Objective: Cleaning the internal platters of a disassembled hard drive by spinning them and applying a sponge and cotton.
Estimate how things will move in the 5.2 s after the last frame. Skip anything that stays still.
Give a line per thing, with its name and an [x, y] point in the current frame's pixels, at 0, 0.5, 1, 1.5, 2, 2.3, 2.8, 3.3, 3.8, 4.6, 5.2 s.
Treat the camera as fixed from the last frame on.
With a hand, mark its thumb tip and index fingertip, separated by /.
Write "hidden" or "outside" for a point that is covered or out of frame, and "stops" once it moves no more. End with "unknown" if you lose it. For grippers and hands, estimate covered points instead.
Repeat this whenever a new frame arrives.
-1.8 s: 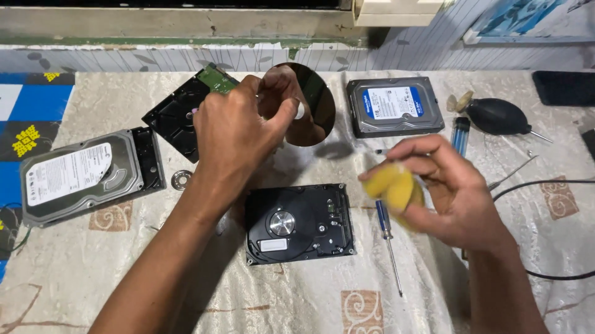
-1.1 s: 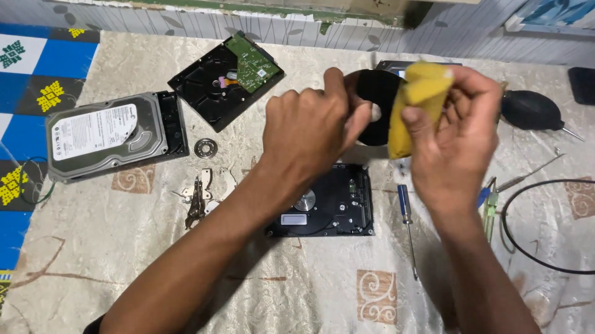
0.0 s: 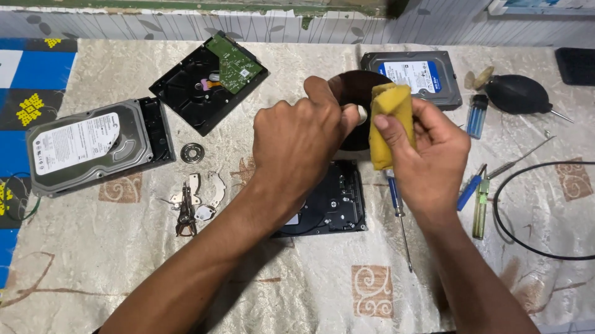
shiny hard drive platter: [359, 111] [373, 116] [347, 89] [322, 90] [330, 111] [339, 123] [330, 129] [359, 191] [347, 180] [357, 163] [340, 129]
yellow sponge: [391, 125] [399, 132] [385, 132] [390, 134] [379, 154] [341, 177] [345, 183] [394, 140] [397, 151] [409, 145] [360, 185]
left hand: [357, 102]/[314, 109] [372, 111]/[374, 74] [343, 84]/[316, 89] [346, 64]/[324, 116] [357, 125]/[331, 126] [380, 110]/[352, 131] [371, 113]/[337, 132] [383, 187]/[371, 185] [387, 171]/[361, 176] [389, 164]/[382, 158] [356, 122]/[396, 116]
right hand: [375, 119]/[387, 100] [390, 126]/[391, 121] [360, 127]/[380, 120] [374, 130]/[394, 113] [358, 142]/[368, 129] [340, 177]/[352, 171] [345, 178]/[337, 172] [398, 134]/[389, 131] [398, 141]/[400, 126] [402, 143]/[412, 122] [355, 179]/[360, 161]

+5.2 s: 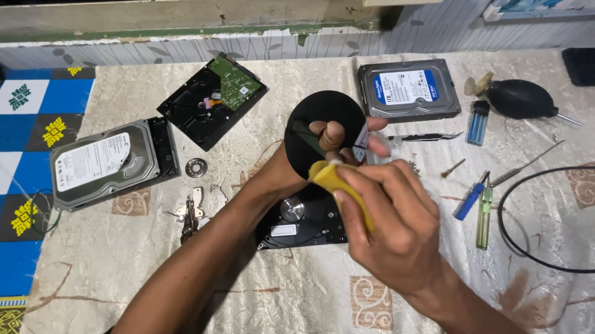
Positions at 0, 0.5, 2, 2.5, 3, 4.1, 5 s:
shiny hard drive platter: [326, 136] [339, 149] [340, 115] [362, 126] [343, 140] [332, 135] [335, 143]
yellow sponge: [344, 190] [327, 179] [349, 177] [410, 153] [390, 160] [375, 166] [403, 146]
left hand: [336, 130]/[384, 122] [351, 178]/[369, 149] [339, 118]/[333, 126] [321, 120]/[354, 91] [309, 82]/[360, 104] [310, 87]/[328, 108] [299, 88]/[366, 125]
right hand: [339, 185]/[343, 166] [331, 177]/[314, 167] [322, 180]/[357, 140] [402, 131]/[398, 123] [381, 144]/[377, 137] [366, 151]/[364, 140] [387, 126]/[411, 110]

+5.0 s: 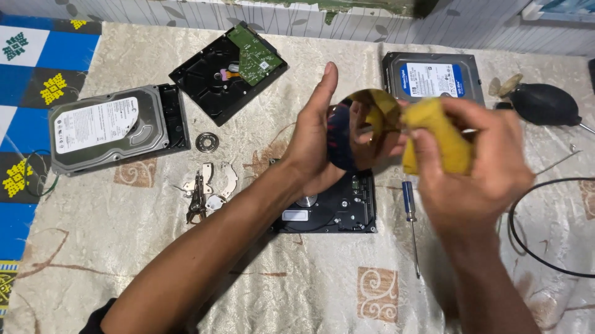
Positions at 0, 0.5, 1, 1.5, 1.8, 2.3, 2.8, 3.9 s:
shiny hard drive platter: [363, 129] [357, 119] [357, 128] [354, 122] [358, 124] [364, 135] [365, 145] [356, 131]
yellow sponge: [435, 137] [418, 134] [368, 115] [360, 140] [349, 147] [368, 139] [393, 128] [354, 187]
left hand: [333, 65]/[398, 112] [330, 46]/[390, 101] [345, 66]/[382, 109] [327, 67]/[362, 116] [332, 68]/[382, 117] [348, 71]/[379, 131] [347, 77]/[379, 132] [351, 69]/[398, 113]
right hand: [420, 115]/[451, 100] [399, 120]/[412, 114] [358, 121]/[360, 114] [346, 133]/[348, 131] [340, 135]/[345, 134] [361, 129]/[370, 130] [367, 139]/[378, 118] [348, 172]/[335, 164]

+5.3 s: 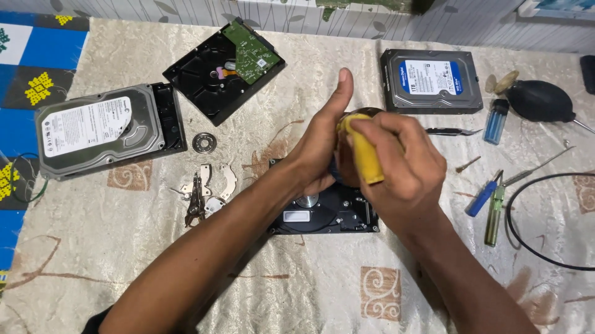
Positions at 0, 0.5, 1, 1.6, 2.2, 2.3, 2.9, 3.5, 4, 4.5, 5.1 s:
shiny hard drive platter: [356, 148] [361, 136] [356, 149] [348, 130] [362, 127] [369, 130] [351, 120] [359, 126] [362, 162] [361, 140] [373, 138]
yellow sponge: [367, 150] [360, 162] [370, 151] [359, 181] [350, 179] [349, 181] [356, 175] [354, 175] [388, 148] [392, 162] [350, 173]
left hand: [346, 70]/[354, 140] [361, 86]/[351, 131] [362, 82]/[364, 138] [342, 74]/[386, 113] [348, 73]/[403, 99] [356, 83]/[410, 110] [335, 72]/[393, 92] [342, 77]/[398, 100] [348, 85]/[378, 153] [334, 70]/[389, 126] [324, 73]/[366, 141]
right hand: [352, 134]/[362, 117] [347, 141]/[351, 133] [351, 139]/[362, 124] [352, 173]/[349, 156] [343, 157]/[348, 151] [344, 155]/[346, 150] [348, 152]/[352, 149] [349, 153]/[348, 149] [362, 128]/[385, 117] [374, 147]/[386, 135] [339, 151]/[344, 146]

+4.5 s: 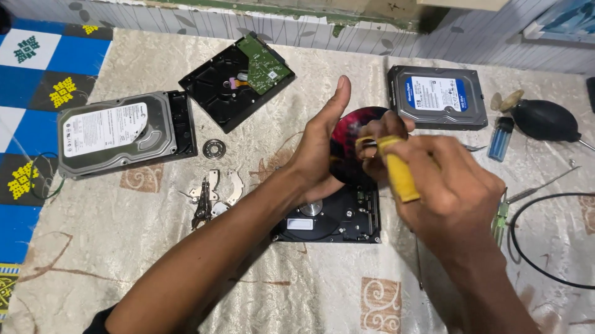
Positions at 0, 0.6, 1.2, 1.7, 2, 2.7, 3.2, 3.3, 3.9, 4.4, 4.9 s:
shiny hard drive platter: [368, 147] [381, 145] [360, 135] [365, 134] [364, 135] [357, 127] [368, 162] [369, 160] [362, 135] [362, 134] [357, 128]
yellow sponge: [398, 170] [357, 179] [384, 163] [360, 178] [395, 151] [381, 165] [396, 153] [400, 152] [363, 189] [347, 182] [358, 183]
left hand: [344, 78]/[397, 134] [335, 80]/[373, 147] [353, 76]/[400, 113] [359, 84]/[407, 114] [361, 79]/[408, 119] [347, 65]/[402, 107] [368, 92]/[374, 127] [345, 80]/[363, 103] [345, 62]/[406, 123] [340, 59]/[411, 122] [347, 55]/[403, 114]
right hand: [380, 154]/[393, 143] [346, 157]/[352, 152] [377, 146]/[385, 137] [357, 148]/[369, 141] [382, 129]/[401, 122] [373, 148]/[383, 135] [375, 133]/[391, 120] [379, 135]/[393, 121] [354, 171]/[348, 161] [323, 182]/[336, 159] [349, 162]/[350, 158]

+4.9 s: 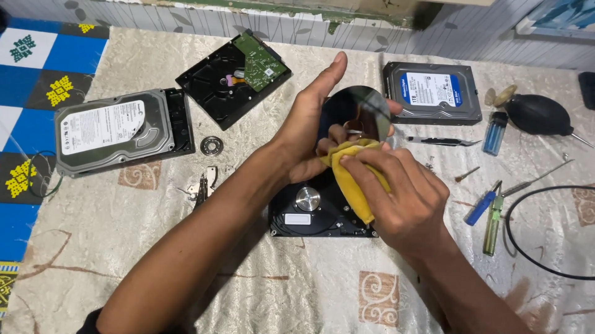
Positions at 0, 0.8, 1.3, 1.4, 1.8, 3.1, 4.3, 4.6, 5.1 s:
shiny hard drive platter: [354, 125] [370, 140] [359, 142] [358, 141] [352, 129] [354, 122] [342, 106] [345, 109] [339, 102]
yellow sponge: [356, 180] [440, 147] [433, 145] [450, 126] [390, 166] [423, 129] [388, 141] [339, 151] [382, 155]
left hand: [344, 53]/[399, 111] [357, 75]/[408, 127] [363, 87]/[383, 127] [362, 85]/[385, 124] [351, 77]/[367, 109] [358, 75]/[386, 121] [329, 59]/[366, 86] [329, 66]/[374, 95] [321, 57]/[359, 83]
right hand: [347, 159]/[348, 154] [412, 140]/[419, 126] [409, 139]/[415, 122] [428, 121]/[443, 108] [392, 167]/[383, 146] [409, 143]/[408, 115] [368, 134]/[376, 118] [335, 154]/[336, 135] [370, 147]/[374, 131]

